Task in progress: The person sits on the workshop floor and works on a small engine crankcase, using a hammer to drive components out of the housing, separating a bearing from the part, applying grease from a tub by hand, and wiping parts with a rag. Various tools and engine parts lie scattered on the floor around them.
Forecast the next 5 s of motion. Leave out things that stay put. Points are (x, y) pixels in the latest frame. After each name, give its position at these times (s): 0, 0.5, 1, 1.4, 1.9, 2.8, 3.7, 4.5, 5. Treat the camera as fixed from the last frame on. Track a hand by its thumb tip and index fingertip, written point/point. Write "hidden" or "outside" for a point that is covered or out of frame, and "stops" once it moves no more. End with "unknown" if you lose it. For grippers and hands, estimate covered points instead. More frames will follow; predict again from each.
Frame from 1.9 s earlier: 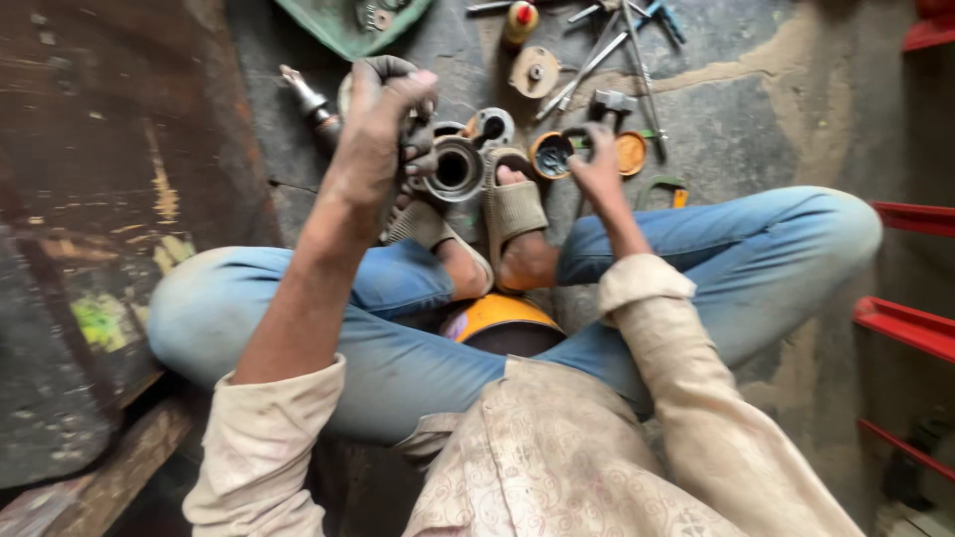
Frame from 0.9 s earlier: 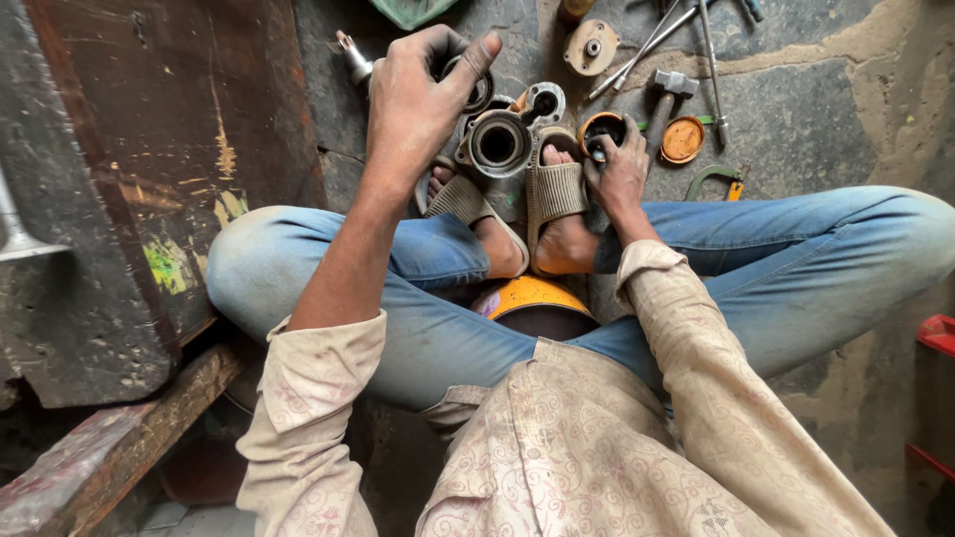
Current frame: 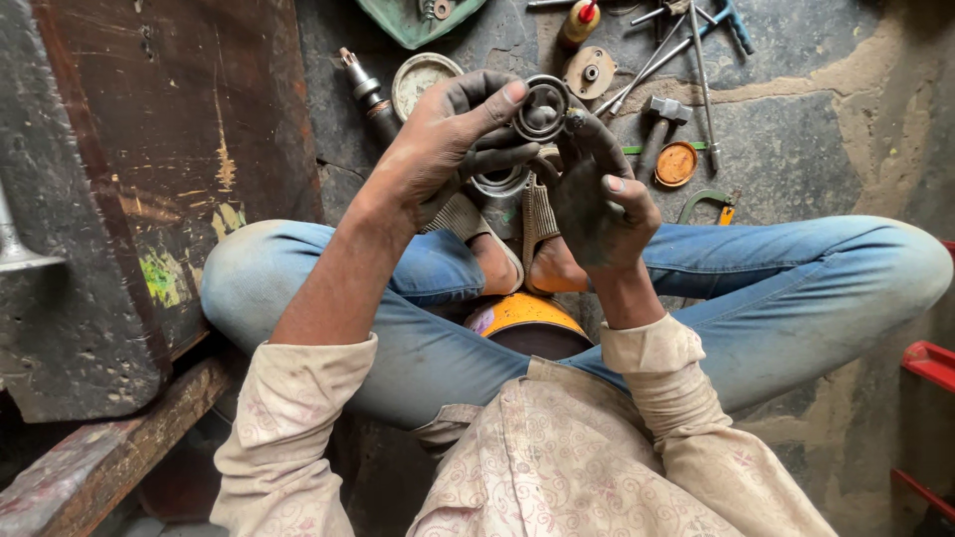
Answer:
steel ball bearing: (542, 107) (543, 110) (534, 114) (533, 114) (532, 119) (563, 149) (561, 154) (560, 134) (552, 138)
left hand: (516, 86)/(530, 101) (518, 89)/(531, 100) (514, 89)/(527, 108) (513, 86)/(524, 107) (513, 89)/(526, 116) (538, 122)/(553, 132) (533, 139)/(550, 151) (525, 126)/(548, 129) (524, 127)/(541, 138)
right hand: (614, 183)/(577, 118) (603, 187)/(569, 120) (578, 183)/(561, 120) (580, 180)/(560, 118) (593, 159)/(564, 122) (545, 198)/(621, 101) (567, 200)/(580, 141) (555, 202)/(590, 119) (610, 168)/(573, 136)

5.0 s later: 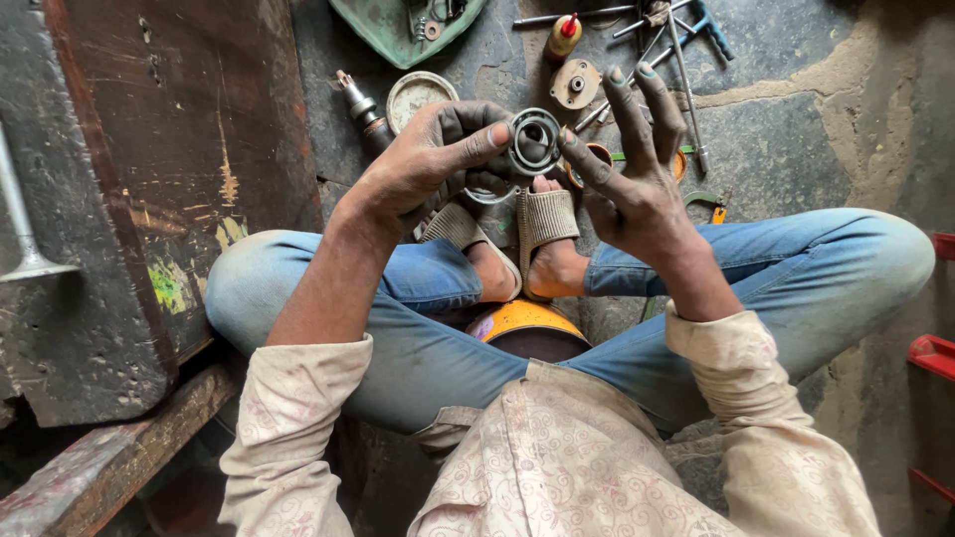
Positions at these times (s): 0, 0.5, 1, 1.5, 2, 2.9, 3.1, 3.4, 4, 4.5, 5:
steel ball bearing: (534, 142) (539, 147) (541, 142) (534, 120) (540, 127) (539, 134) (536, 127) (527, 115) (517, 121) (507, 114) (507, 116)
left hand: (506, 132)/(524, 143) (511, 138)/(526, 148) (510, 139)/(528, 141) (503, 129)/(516, 124) (508, 134)/(523, 132) (510, 138)/(522, 135) (504, 138)/(516, 133) (496, 128)/(506, 120) (483, 110)/(498, 119) (456, 83)/(487, 107) (454, 82)/(485, 109)
right hand: (594, 171)/(556, 140) (629, 144)/(576, 143) (565, 173)/(552, 138) (548, 234)/(573, 148) (542, 189)/(572, 122) (560, 184)/(556, 122) (558, 187)/(554, 129) (546, 186)/(531, 136) (592, 170)/(598, 132) (577, 194)/(581, 151) (581, 195)/(593, 157)

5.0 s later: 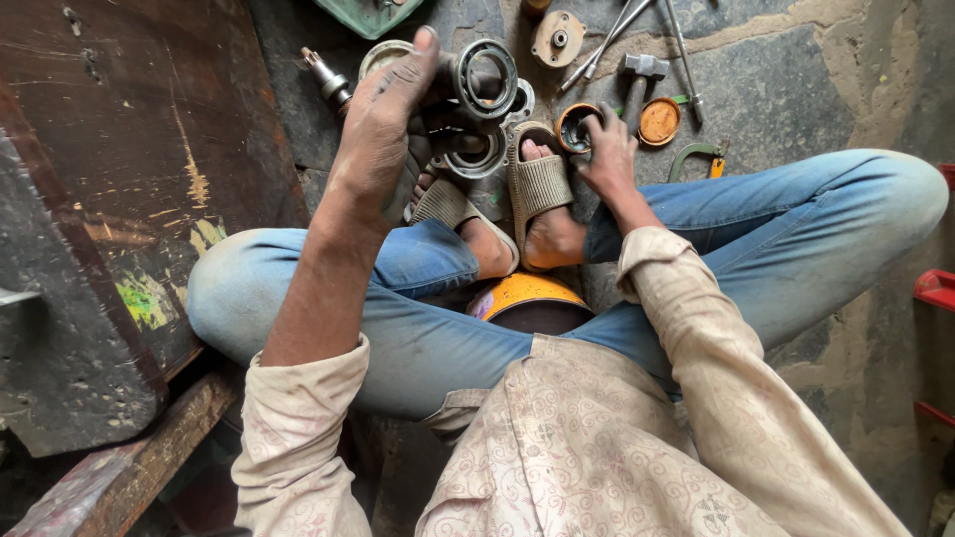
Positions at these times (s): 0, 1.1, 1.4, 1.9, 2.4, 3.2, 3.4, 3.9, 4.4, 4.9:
steel ball bearing: (486, 78) (529, 117) (531, 122) (529, 153) (529, 125) (526, 127) (525, 133) (523, 148) (526, 169) (517, 121)
left hand: (424, 44)/(462, 72) (524, 163)/(523, 122) (526, 166)/(522, 131) (503, 117)/(524, 151) (489, 119)/(512, 125) (490, 120)/(510, 138) (487, 121)/(513, 139) (491, 119)/(514, 142) (491, 142)/(516, 160) (481, 119)/(501, 126)
right hand: (575, 156)/(585, 115) (536, 163)/(626, 37) (534, 159)/(590, 66) (545, 189)/(635, 70) (593, 240)/(558, 149) (577, 189)/(567, 132) (594, 158)/(557, 131) (615, 149)/(591, 118) (592, 201)/(568, 144) (555, 173)/(541, 117)

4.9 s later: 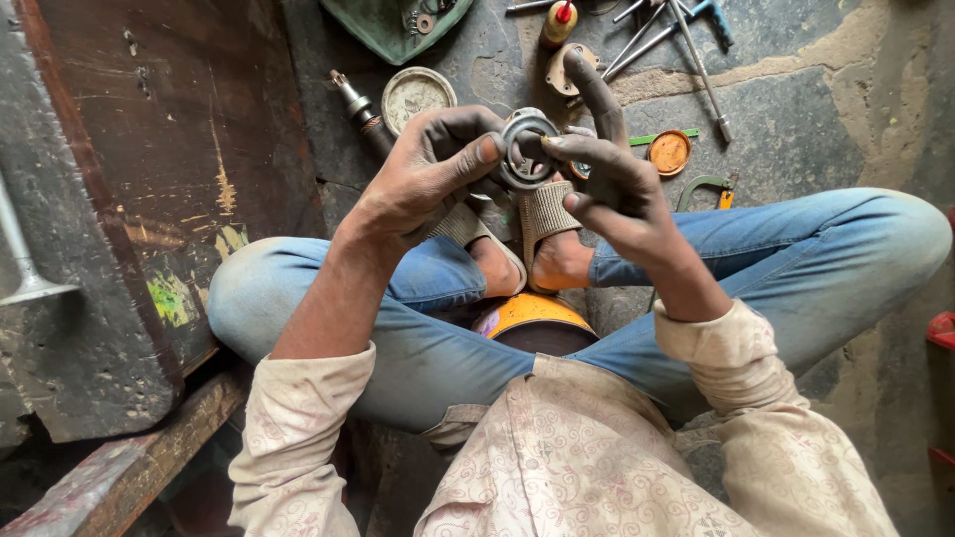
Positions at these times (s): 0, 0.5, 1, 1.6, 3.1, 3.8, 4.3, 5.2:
steel ball bearing: (528, 151) (536, 132) (545, 139) (560, 170) (534, 152) (529, 103) (537, 120) (528, 105)
left hand: (495, 147)/(513, 154) (497, 139)/(515, 135) (505, 153)/(527, 140) (515, 155)/(547, 166) (498, 144)/(520, 150) (492, 124)/(511, 117) (497, 143)/(519, 127) (502, 131)/(513, 119)
right hand: (563, 200)/(551, 147) (555, 217)/(616, 121) (553, 179)/(701, 65) (534, 205)/(687, 88) (600, 189)/(587, 136) (546, 236)/(555, 173) (546, 186)/(571, 101) (552, 169)/(555, 96)

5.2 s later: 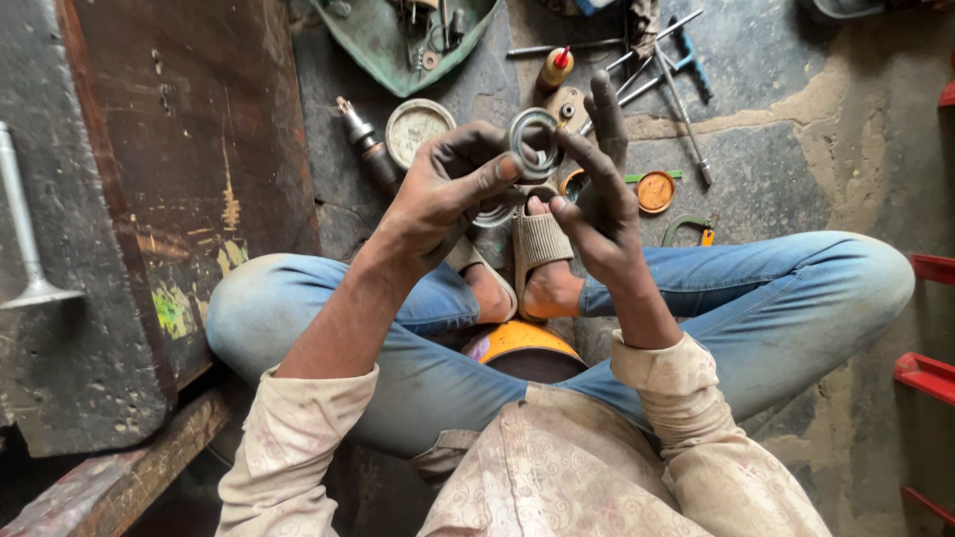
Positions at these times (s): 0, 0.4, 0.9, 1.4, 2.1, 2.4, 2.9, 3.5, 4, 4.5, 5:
steel ball bearing: (534, 143) (522, 126) (523, 128) (516, 125) (538, 138) (536, 139) (536, 121) (527, 121) (528, 123) (484, 111) (474, 108)
left hand: (509, 165)/(519, 155) (506, 157)/(505, 139) (512, 157)/(508, 142) (515, 158)/(509, 146) (527, 181)/(522, 159) (526, 183)/(521, 155) (531, 162)/(520, 142) (516, 160)/(510, 144) (513, 160)/(513, 144) (485, 120)/(470, 108) (478, 126)/(470, 114)
right hand: (552, 203)/(558, 136) (531, 203)/(538, 140) (536, 227)/(565, 138) (540, 210)/(542, 149) (585, 219)/(565, 160) (581, 225)/(562, 166) (539, 216)/(553, 136) (557, 227)/(559, 168) (540, 231)/(533, 178) (589, 182)/(617, 131) (554, 194)/(621, 144)

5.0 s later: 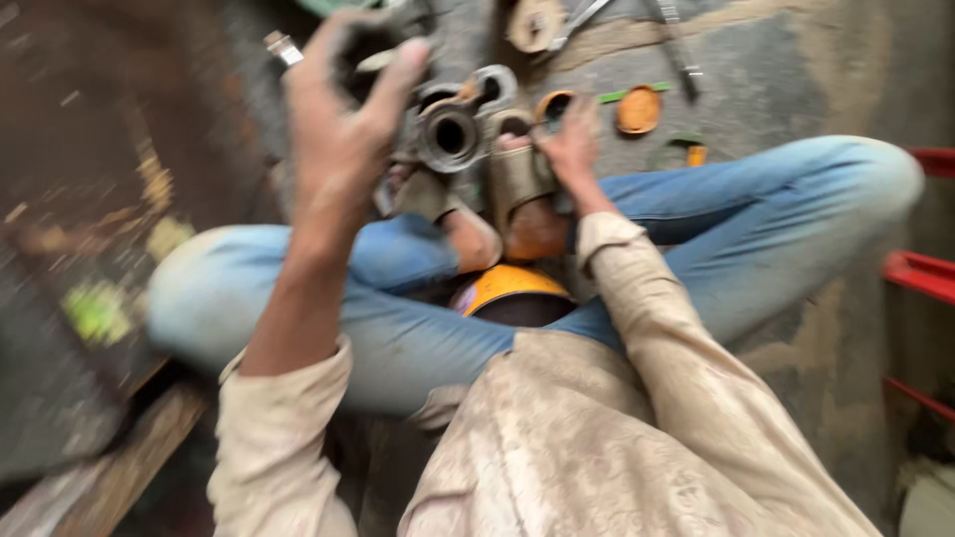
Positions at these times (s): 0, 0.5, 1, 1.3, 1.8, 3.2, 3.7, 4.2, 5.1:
steel ball bearing: (410, 21) (407, 21) (413, 29) (418, 32) (437, 47) hidden hidden hidden (454, 74)
small orange grease tub: (557, 112) (595, 62) (608, 38) (608, 38) (606, 42) hidden outside stops
round orange lid: (637, 110) (637, 110) (650, 75) (657, 56) (612, 27) hidden hidden hidden hidden
left hand: (418, 45)/(408, 30) (413, 46)/(401, 36) (420, 51)/(411, 37) (422, 56)/(412, 46) (438, 72)/(428, 64) (500, 135)/(495, 107) (469, 193)/(473, 170) (454, 190)/(456, 168) (460, 90)/(426, 46)
right hand: (530, 119)/(599, 52) (563, 60)/outside (593, 95)/(677, 45) (633, 55)/(695, 11) (578, 42)/outside unknown

